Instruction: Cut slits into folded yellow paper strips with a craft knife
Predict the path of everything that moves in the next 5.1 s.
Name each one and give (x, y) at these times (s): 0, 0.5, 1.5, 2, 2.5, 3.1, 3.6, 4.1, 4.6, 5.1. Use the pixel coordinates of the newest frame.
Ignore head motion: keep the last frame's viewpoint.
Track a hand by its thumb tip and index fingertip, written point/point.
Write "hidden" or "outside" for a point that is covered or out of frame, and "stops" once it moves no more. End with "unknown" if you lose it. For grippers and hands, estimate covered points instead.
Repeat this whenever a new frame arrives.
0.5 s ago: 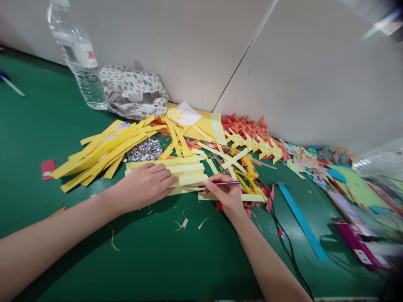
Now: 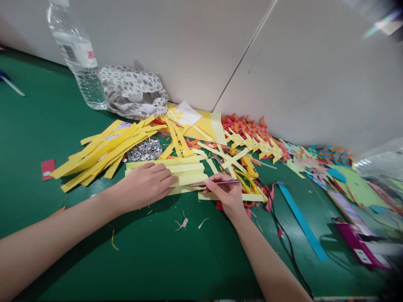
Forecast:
purple craft knife: (217, 183) (216, 184) (221, 182) (224, 182) (225, 181) (229, 182) (231, 181) (236, 178) (241, 181) (237, 180)
right hand: (205, 181)/(207, 184) (204, 182)/(205, 185) (210, 179)/(212, 184) (213, 179)/(213, 183) (216, 179)/(217, 183) (220, 177)/(220, 182) (222, 177)/(222, 182) (226, 174)/(227, 180) (231, 176)/(232, 182) (227, 175)/(230, 182)

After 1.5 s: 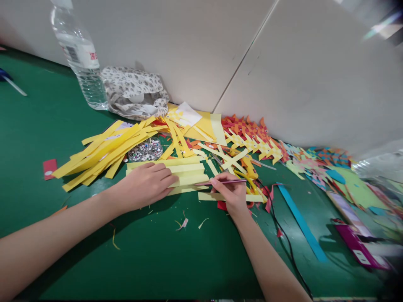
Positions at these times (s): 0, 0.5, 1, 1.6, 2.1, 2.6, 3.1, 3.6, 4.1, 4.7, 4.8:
purple craft knife: (222, 182) (224, 183) (226, 182) (229, 182) (231, 181) (236, 179) (241, 181) (237, 180) (239, 179) (233, 180) (237, 179)
right hand: (211, 179)/(212, 184) (213, 179)/(213, 184) (216, 179)/(217, 183) (220, 178)/(220, 183) (222, 177)/(222, 182) (226, 174)/(227, 181) (231, 176)/(232, 182) (227, 175)/(230, 182) (230, 175)/(231, 181) (223, 176)/(224, 182) (228, 175)/(230, 182)

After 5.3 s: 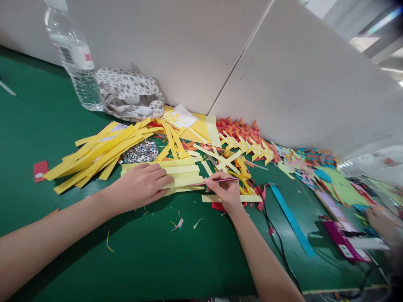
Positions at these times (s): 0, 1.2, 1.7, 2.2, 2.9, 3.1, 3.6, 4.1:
purple craft knife: (215, 182) (223, 176) (244, 172) (261, 179) (227, 173) (232, 173) (224, 172) (239, 161)
folded pale yellow paper sheet: (165, 175) (168, 166) (168, 164) (120, 113) (172, 165) (154, 142) (161, 157) (175, 161)
left hand: (170, 188)/(170, 183) (167, 175)/(166, 168) (164, 170)/(165, 162) (134, 134)/(127, 119) (157, 157)/(158, 153) (143, 143)/(138, 142) (149, 153)/(145, 142) (157, 160)/(157, 154)
right hand: (205, 179)/(207, 184) (201, 174)/(216, 178) (224, 166)/(240, 172) (246, 162)/(260, 173) (205, 181)/(222, 178) (209, 176)/(225, 175) (205, 174)/(215, 176) (202, 181)/(222, 176)

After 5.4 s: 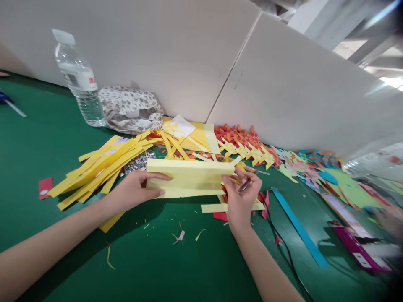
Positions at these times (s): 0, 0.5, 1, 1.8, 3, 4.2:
purple craft knife: (245, 185) (219, 201) (209, 202) (204, 196) (196, 201) (194, 200)
folded pale yellow paper sheet: (189, 179) (191, 184) (193, 189) (192, 185) stops
right hand: (227, 175)/(243, 175) (237, 184)/(207, 189) (208, 195)/(201, 199) (189, 194)/(192, 198) (178, 204)/(182, 202) (176, 203)/(182, 204)

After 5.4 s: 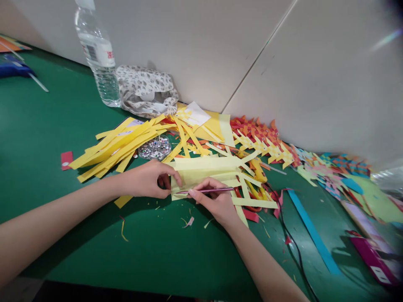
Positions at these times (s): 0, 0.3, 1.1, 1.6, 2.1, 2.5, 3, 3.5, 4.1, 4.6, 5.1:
purple craft knife: (207, 190) (207, 191) (208, 190) (211, 188) (217, 187) (211, 189) (209, 190) (215, 188) (217, 187) (224, 185) (218, 186)
right hand: (189, 191)/(195, 193) (189, 191)/(195, 193) (192, 189)/(198, 192) (193, 190)/(200, 191) (200, 187)/(206, 189) (195, 189)/(201, 191) (191, 189)/(198, 192) (198, 187)/(204, 191) (201, 187)/(207, 189) (208, 185)/(214, 187) (201, 188)/(208, 189)

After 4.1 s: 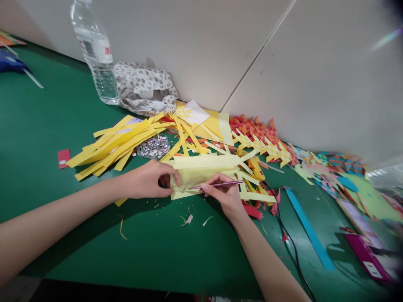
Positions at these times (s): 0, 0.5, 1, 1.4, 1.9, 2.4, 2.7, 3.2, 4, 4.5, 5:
purple craft knife: (216, 185) (223, 183) (216, 184) (220, 185) (224, 184) (227, 183) (230, 183) (234, 180) (207, 187) (209, 181) (233, 183)
folded pale yellow paper sheet: (205, 174) (205, 175) (204, 174) (205, 175) (204, 175) (204, 175) (204, 175) (199, 163) (197, 171) (197, 172) (209, 159)
left hand: (170, 190)/(178, 188) (170, 191)/(178, 188) (170, 191)/(178, 188) (171, 190)/(177, 188) (171, 190)/(177, 188) (172, 191)/(177, 188) (171, 191)/(177, 188) (174, 173)/(167, 173) (181, 182)/(176, 185) (179, 182)/(174, 181) (186, 183)/(177, 188)
right hand: (200, 185)/(206, 187) (207, 183)/(212, 186) (200, 186)/(207, 187) (204, 185)/(209, 187) (208, 184)/(214, 186) (212, 183)/(217, 185) (215, 182)/(220, 184) (221, 174)/(222, 175) (197, 183)/(195, 186) (195, 183)/(199, 178) (217, 178)/(218, 177)

